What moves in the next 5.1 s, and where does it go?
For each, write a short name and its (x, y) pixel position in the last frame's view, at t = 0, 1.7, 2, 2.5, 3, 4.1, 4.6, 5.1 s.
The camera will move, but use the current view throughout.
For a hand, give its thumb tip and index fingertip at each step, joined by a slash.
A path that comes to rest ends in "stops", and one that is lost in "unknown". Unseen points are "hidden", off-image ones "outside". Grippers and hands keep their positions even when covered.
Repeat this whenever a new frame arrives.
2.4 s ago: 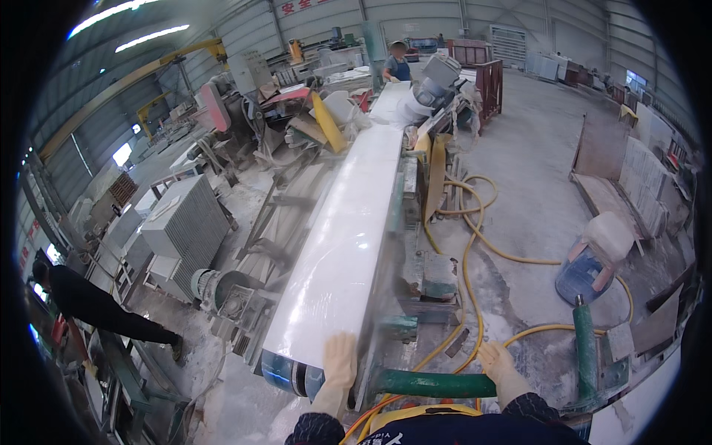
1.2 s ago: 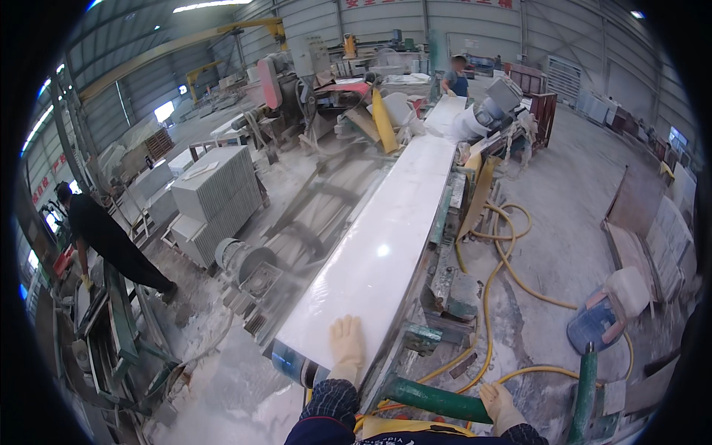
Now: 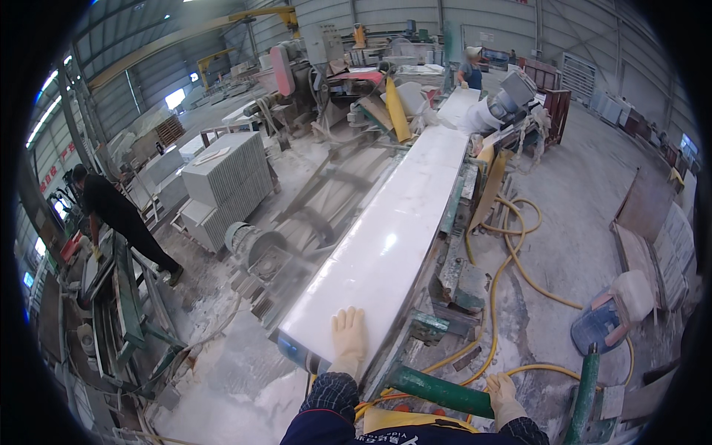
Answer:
square white polished stone tile: (337, 317) (341, 336) (347, 336) (348, 339) (338, 342) (330, 339) (524, 416) outside
left hand: (361, 325)/(362, 312) (312, 329)/(306, 317) (304, 309)/(301, 299) (305, 307)/(304, 295) (276, 351)/(271, 337) (293, 364)/(303, 361) (496, 380)/(495, 378) outside
right hand: (500, 376)/(499, 373) (507, 376)/(503, 373) (512, 383)/(507, 380) (509, 388)/(505, 383) (465, 364)/(461, 358) (358, 358)/(361, 361) outside/(500, 444) outside

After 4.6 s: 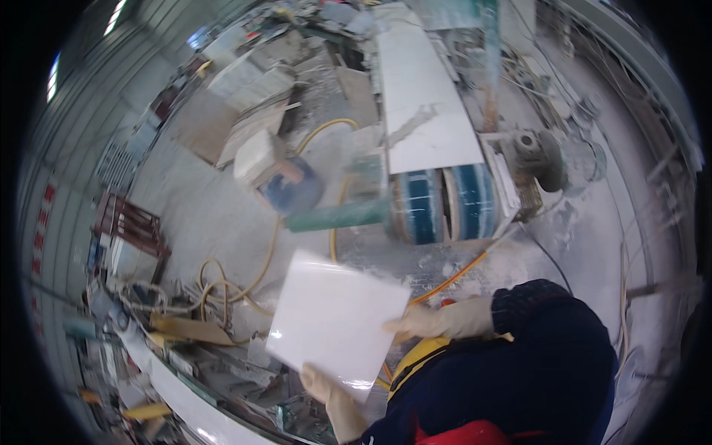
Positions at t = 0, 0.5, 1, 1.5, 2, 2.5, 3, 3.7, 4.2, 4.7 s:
square white polished stone tile: (337, 323) (487, 171) (448, 176) (431, 143) (433, 143) (434, 136) (441, 142) (428, 142) (433, 140) (430, 123)
left hand: (306, 364)/(311, 357) (395, 228)/(396, 234) (399, 266)/(400, 268) (395, 243)/(399, 248) (397, 240)/(399, 244) (394, 237)/(400, 241) (392, 240)/(397, 244) (398, 239)/(402, 242) (411, 251)/(416, 246) (361, 311)/(362, 309)
right hand: (387, 332)/(380, 322) (476, 271)/(470, 261) (483, 262)/(462, 270) (479, 236)/(459, 250) (481, 242)/(462, 253) (478, 233)/(460, 245) (472, 240)/(455, 252) (469, 243)/(461, 243) (463, 242)/(449, 247) (450, 239)/(439, 238)

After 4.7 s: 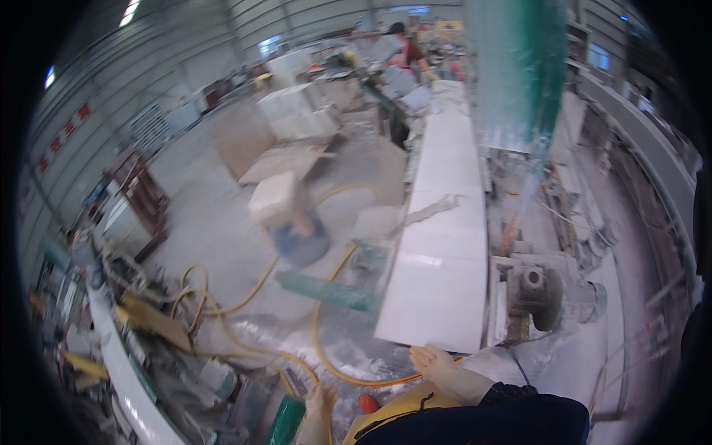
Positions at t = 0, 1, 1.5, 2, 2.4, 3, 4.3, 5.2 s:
square white polished stone tile: (432, 300) (395, 334) outside stops
left hand: (321, 383)/(323, 381) outside outside outside outside outside outside outside
right hand: (428, 349)/(418, 344) (445, 308)/(435, 309) (332, 361)/(331, 358) (284, 389)/(285, 391) (287, 390)/(287, 392) (288, 391)/(289, 392) (288, 385)/(287, 381) (286, 387)/(286, 382)

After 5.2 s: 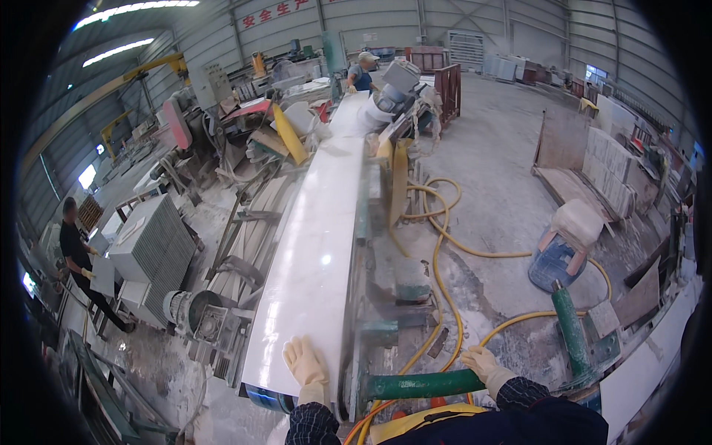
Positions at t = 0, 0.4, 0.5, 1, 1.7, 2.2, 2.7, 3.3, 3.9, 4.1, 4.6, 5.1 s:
square white polished stone tile: (298, 349) (298, 349) (298, 349) (298, 349) (298, 349) (298, 349) (298, 349) (266, 374) (268, 376) (278, 375) (352, 383) (605, 417)
left hand: (317, 351)/(305, 338) (317, 352)/(307, 341) (318, 352)/(307, 341) (320, 355)/(308, 343) (318, 359)/(306, 347) (318, 363)/(306, 352) (318, 368)/(305, 355) (325, 380)/(315, 366) (309, 390)/(292, 384) (294, 406)/(294, 404) (313, 397)/(318, 391) (536, 388)/(529, 390)
right hand: (469, 352)/(468, 347) (469, 352)/(469, 347) (470, 351)/(471, 346) (472, 350)/(471, 345) (472, 352)/(472, 345) (472, 351)/(471, 345) (472, 351)/(472, 345) (384, 343)/(380, 337) (331, 353)/(327, 348) (328, 361)/(324, 355) (401, 391)/(395, 377) outside

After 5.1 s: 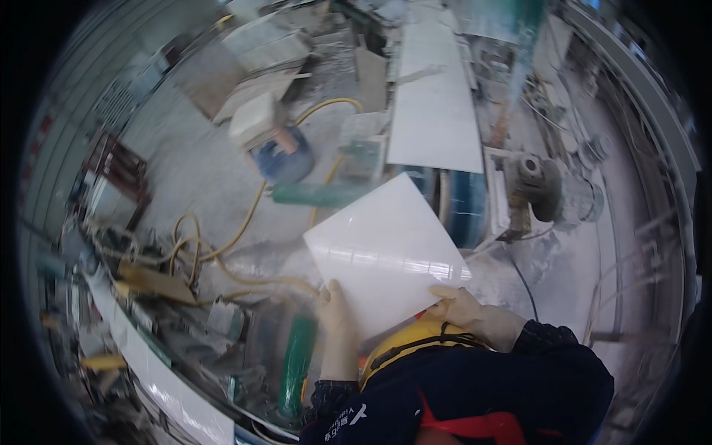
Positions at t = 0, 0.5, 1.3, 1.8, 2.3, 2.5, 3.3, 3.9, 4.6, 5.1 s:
square white polished stone tile: (386, 256) (462, 219) (433, 190) (432, 183) (435, 170) (435, 168) (424, 161) (432, 166) (427, 169) (402, 227)
left hand: (333, 284)/(339, 283) (382, 234)/(380, 239) (381, 242)/(381, 242) (383, 234)/(383, 233) (384, 229)/(384, 227) (384, 231)/(383, 230) (389, 225)/(391, 225) (384, 234)/(387, 233) (286, 352)/(288, 345) (254, 433)/(248, 436)
right hand: (432, 300)/(424, 291) (470, 282)/(456, 279) (459, 258)/(448, 257) (460, 250)/(450, 246) (461, 246)/(451, 243) (458, 252)/(448, 250) (464, 236)/(449, 235) (445, 265)/(436, 256) (424, 259)/(418, 251) (410, 228)/(403, 228)

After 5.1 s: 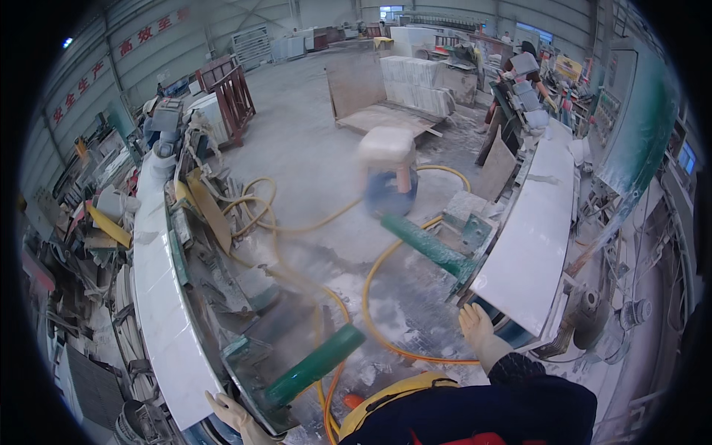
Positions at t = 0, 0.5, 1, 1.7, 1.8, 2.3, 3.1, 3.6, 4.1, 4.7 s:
square white polished stone tile: (516, 291) (404, 315) stops
left hand: (218, 394)/(208, 392) (221, 398)/(209, 392) (219, 398)/(209, 393) (216, 379)/(200, 375) (216, 380)/(201, 376) (215, 384)/(203, 378) (216, 391)/(205, 383) (216, 393)/(207, 386) (217, 396)/(209, 389) (221, 399)/(209, 392)
right hand: (478, 307)/(470, 304) (376, 305)/(372, 305) (334, 325)/(331, 324) (334, 328)/(331, 329) (331, 326)/(331, 328) (332, 320)/(329, 320) stops

